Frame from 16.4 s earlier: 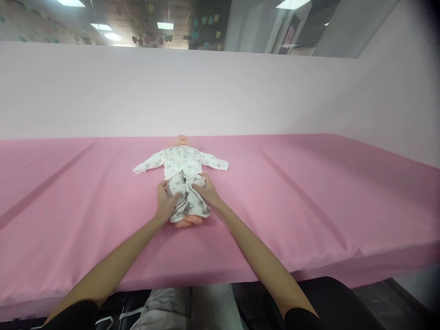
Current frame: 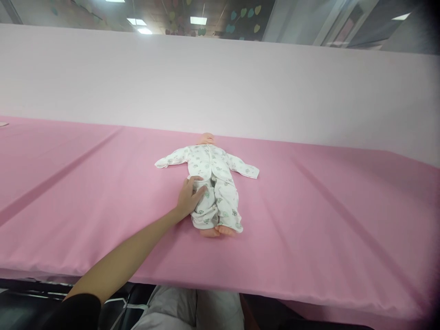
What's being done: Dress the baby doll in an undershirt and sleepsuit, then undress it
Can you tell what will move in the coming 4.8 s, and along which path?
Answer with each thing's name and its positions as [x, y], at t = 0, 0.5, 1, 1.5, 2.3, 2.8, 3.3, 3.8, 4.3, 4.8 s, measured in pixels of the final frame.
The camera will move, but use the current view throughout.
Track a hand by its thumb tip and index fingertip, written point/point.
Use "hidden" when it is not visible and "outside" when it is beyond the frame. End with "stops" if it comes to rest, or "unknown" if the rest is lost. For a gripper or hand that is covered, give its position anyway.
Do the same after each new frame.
left hand: [204, 187]/[202, 181] [204, 187]/[202, 181] [203, 189]/[200, 179] [206, 166]/[204, 170] [208, 143]/[206, 146] [212, 139]/[211, 143] [212, 150]/[209, 152] [210, 153]/[210, 154] [213, 151]/[208, 152] [218, 148]/[217, 152]

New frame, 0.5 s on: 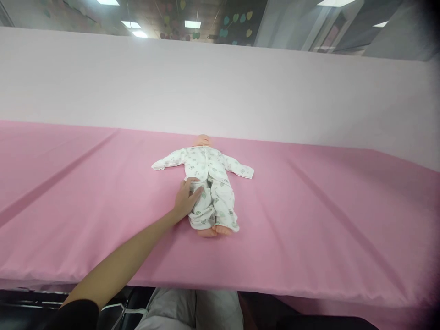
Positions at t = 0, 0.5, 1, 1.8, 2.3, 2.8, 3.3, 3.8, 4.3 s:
left hand: [201, 188]/[198, 182] [200, 190]/[197, 180] [202, 168]/[200, 171] [205, 145]/[203, 148] [208, 141]/[207, 145] [208, 151]/[206, 153] [206, 154]/[206, 155] [209, 152]/[204, 154] [213, 150]/[213, 153]

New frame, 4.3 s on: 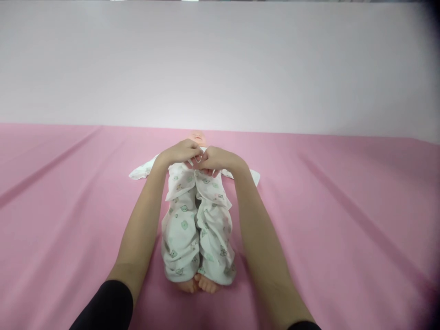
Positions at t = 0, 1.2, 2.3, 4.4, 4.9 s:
left hand: [201, 157]/[201, 161] [196, 175]/[192, 176] [196, 171]/[195, 173] [157, 149]/[159, 147] [156, 144]/[156, 138]
right hand: [197, 170]/[203, 171] [198, 176]/[202, 176] [195, 177]/[201, 174] [247, 160]/[247, 159] [242, 155]/[247, 155]

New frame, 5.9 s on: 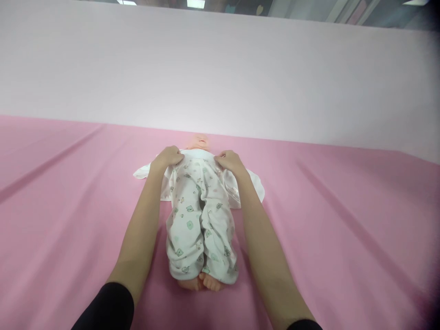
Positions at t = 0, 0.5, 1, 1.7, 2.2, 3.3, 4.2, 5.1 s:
white patterned baby pants: [201, 221] [202, 230] [202, 259] [199, 305] [188, 315] [203, 303] [209, 322] outside
left hand: [181, 159]/[178, 164] [190, 156]/[185, 169] [178, 184]/[176, 192] [187, 220]/[177, 197] [179, 207]/[173, 196] [198, 304]/[193, 272] [198, 313]/[204, 300] outside
right hand: [218, 160]/[217, 163] [213, 165]/[219, 175] [220, 188]/[225, 203] [224, 206]/[231, 218] [216, 219]/[237, 234] [209, 227]/[230, 238] [220, 305]/[223, 298] outside

